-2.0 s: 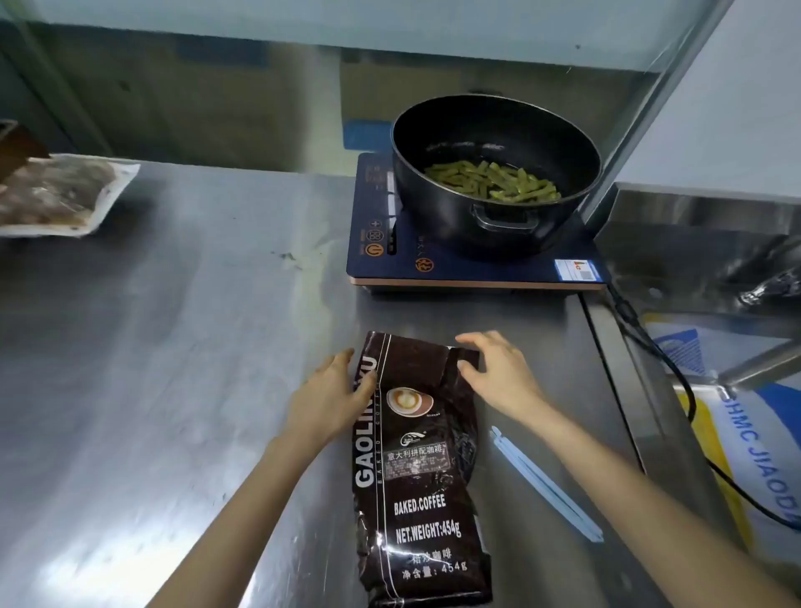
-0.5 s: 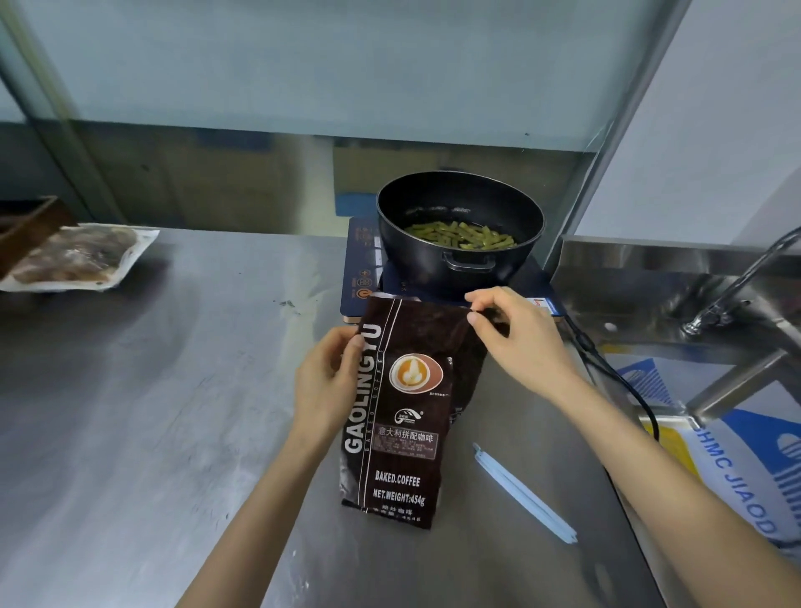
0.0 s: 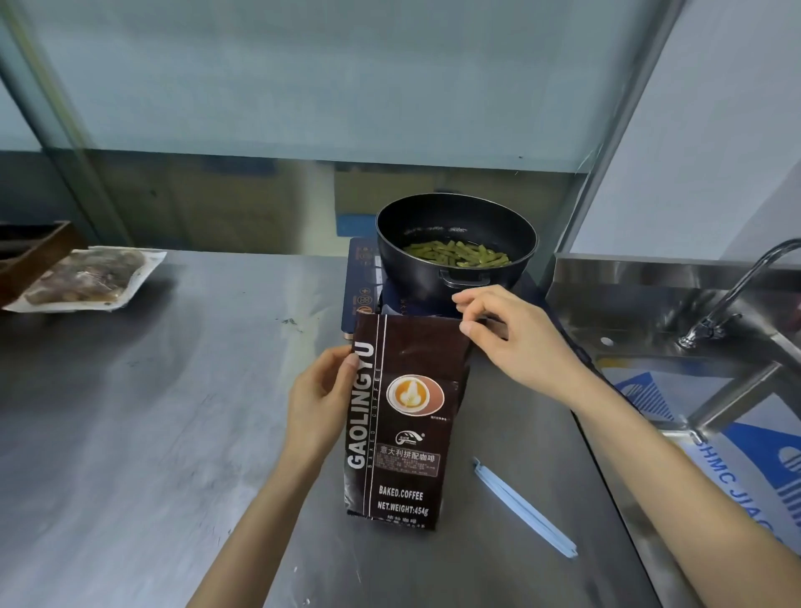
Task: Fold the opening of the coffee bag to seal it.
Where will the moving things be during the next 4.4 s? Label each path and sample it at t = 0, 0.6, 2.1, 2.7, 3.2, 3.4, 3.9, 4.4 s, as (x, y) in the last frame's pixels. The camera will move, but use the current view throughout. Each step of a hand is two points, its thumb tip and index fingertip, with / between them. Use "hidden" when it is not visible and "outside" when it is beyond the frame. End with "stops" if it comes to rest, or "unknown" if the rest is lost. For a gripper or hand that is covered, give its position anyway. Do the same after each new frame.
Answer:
dark brown coffee bag: (405, 419) (410, 416) (411, 429) (410, 439) (409, 448) (409, 448) (407, 448) (406, 454)
left hand: (354, 353)/(371, 352) (358, 361)/(376, 354) (366, 371)/(373, 370) (366, 378)/(375, 376) (354, 372)/(378, 378) (368, 382)/(380, 379) (370, 404)/(374, 365) (368, 407)/(371, 398)
right hand: (463, 321)/(462, 330) (438, 411)/(455, 360) (466, 374)/(462, 366) (456, 388)/(455, 372) (477, 378)/(450, 378) (470, 381)/(449, 379) (450, 419)/(445, 387) (445, 413)/(445, 398)

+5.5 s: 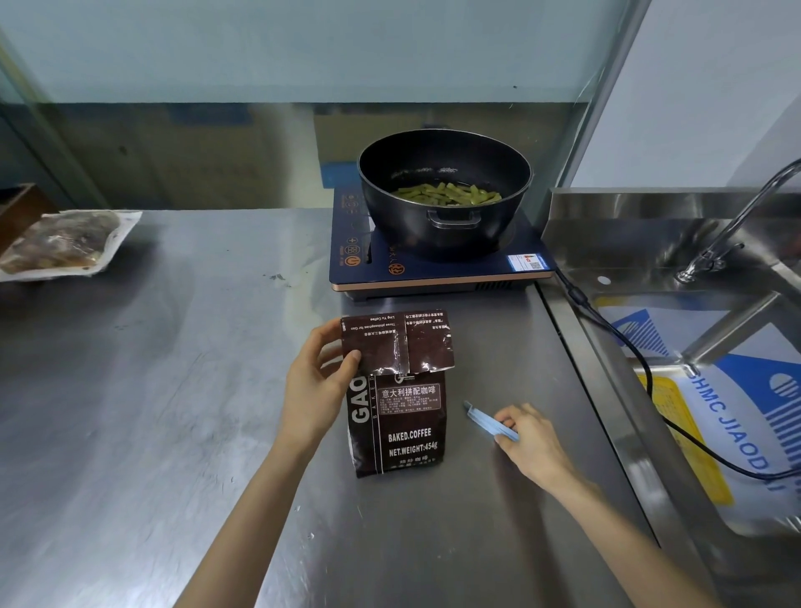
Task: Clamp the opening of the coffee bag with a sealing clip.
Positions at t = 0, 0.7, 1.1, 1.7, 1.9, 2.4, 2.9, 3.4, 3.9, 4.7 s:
light blue sealing clip: (507, 434) (457, 330) (417, 342) (414, 342) (409, 342) (416, 337) (419, 350) (444, 316) (441, 331) (394, 330)
left hand: (356, 349)/(350, 315) (358, 345)/(373, 341) (358, 322)/(379, 341) (351, 327)/(372, 335) (349, 327)/(373, 332) (348, 324)/(372, 328) (344, 322)/(370, 324) (354, 335)/(357, 309) (356, 349)/(354, 318) (353, 348)/(332, 315)
right hand: (501, 433)/(495, 421) (447, 340)/(438, 317) (412, 355)/(397, 331) (415, 347)/(406, 330) (417, 348)/(405, 330) (427, 346)/(421, 327) (465, 368)/(461, 358) (504, 328)/(496, 323) (489, 330)/(477, 319) (445, 335)/(438, 313)

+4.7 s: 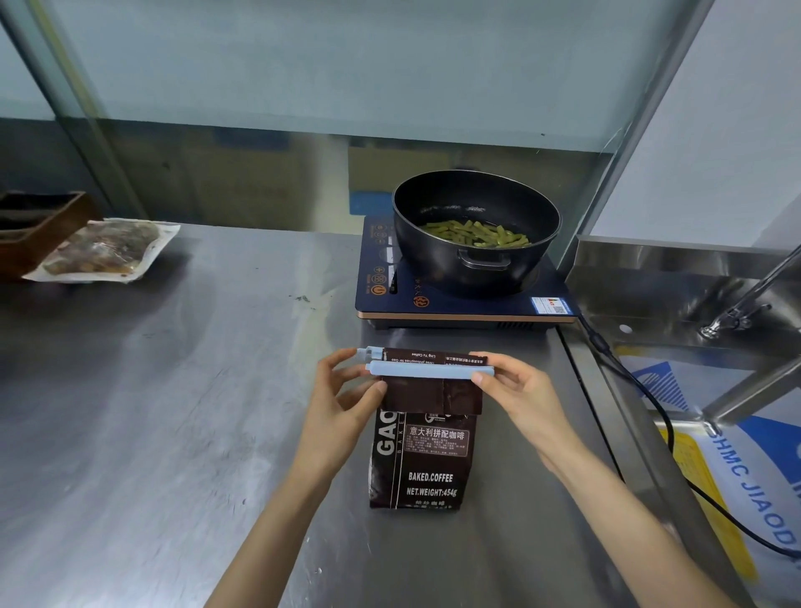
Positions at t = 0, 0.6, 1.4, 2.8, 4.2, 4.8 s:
dark brown coffee bag: (424, 427) (425, 429) (423, 431) (425, 431) (424, 432) (446, 441)
light blue sealing clip: (429, 370) (425, 368) (419, 369) (422, 364) (422, 363) (447, 355)
left hand: (382, 381)/(365, 346) (380, 366)/(378, 350) (375, 366)/(373, 351) (377, 374)/(372, 353) (388, 446)/(394, 439) (399, 440)/(405, 425)
right hand: (472, 375)/(466, 352) (470, 374)/(465, 351) (402, 360)/(399, 340) (480, 374)/(482, 351) (460, 442)/(459, 435) (487, 447)/(485, 434)

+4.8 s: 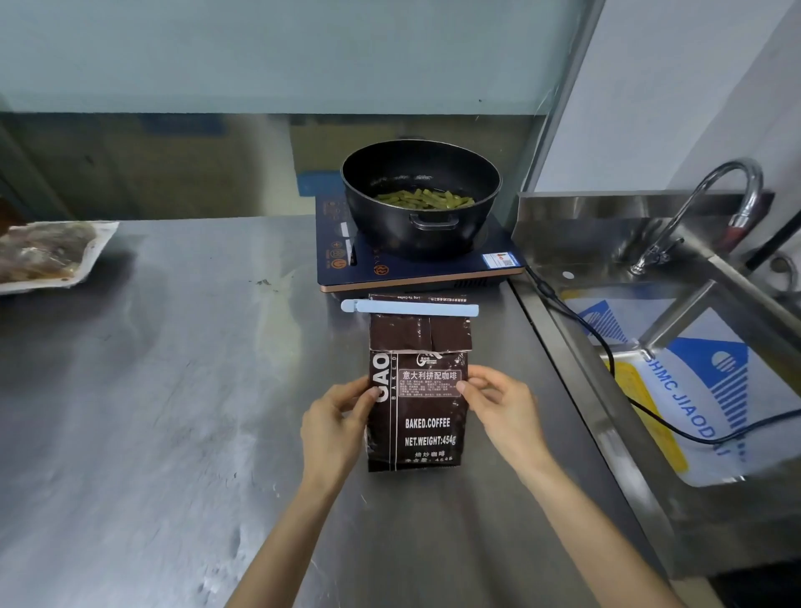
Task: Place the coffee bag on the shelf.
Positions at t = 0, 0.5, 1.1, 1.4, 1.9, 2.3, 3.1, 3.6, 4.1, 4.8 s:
dark brown coffee bag: (418, 384) (502, 394) outside outside outside outside hidden hidden hidden hidden
light blue sealing clip: (411, 307) (507, 305) outside outside outside hidden hidden hidden hidden hidden
left hand: (376, 389)/(379, 376) (462, 383)/(466, 366) (800, 499)/outside outside outside outside unknown
right hand: (454, 383)/(451, 370) (552, 403)/(550, 381) outside outside outside unknown

